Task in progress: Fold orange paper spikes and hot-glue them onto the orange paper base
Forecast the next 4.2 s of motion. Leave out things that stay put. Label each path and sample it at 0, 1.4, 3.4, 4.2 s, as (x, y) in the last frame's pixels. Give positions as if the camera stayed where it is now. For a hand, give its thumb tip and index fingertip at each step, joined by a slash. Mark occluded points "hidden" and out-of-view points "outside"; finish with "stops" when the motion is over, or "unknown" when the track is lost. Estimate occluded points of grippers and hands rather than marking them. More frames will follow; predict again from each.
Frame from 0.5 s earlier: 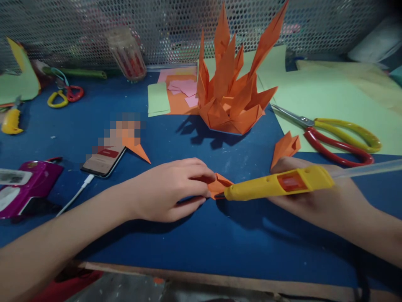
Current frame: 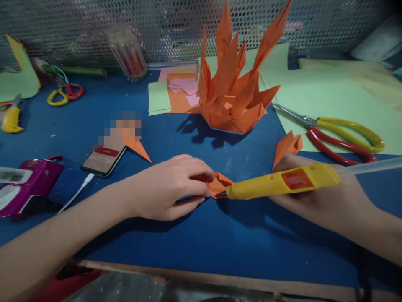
yellow hot glue gun: (289, 182) (287, 164) (294, 143) (294, 143)
left hand: (203, 197)/(210, 201) (200, 197)/(208, 201) (213, 191)/(203, 192) (212, 192)/(203, 192)
right hand: (269, 180)/(283, 186) (271, 170)/(284, 174) (271, 184)/(269, 177) (243, 191)/(232, 188)

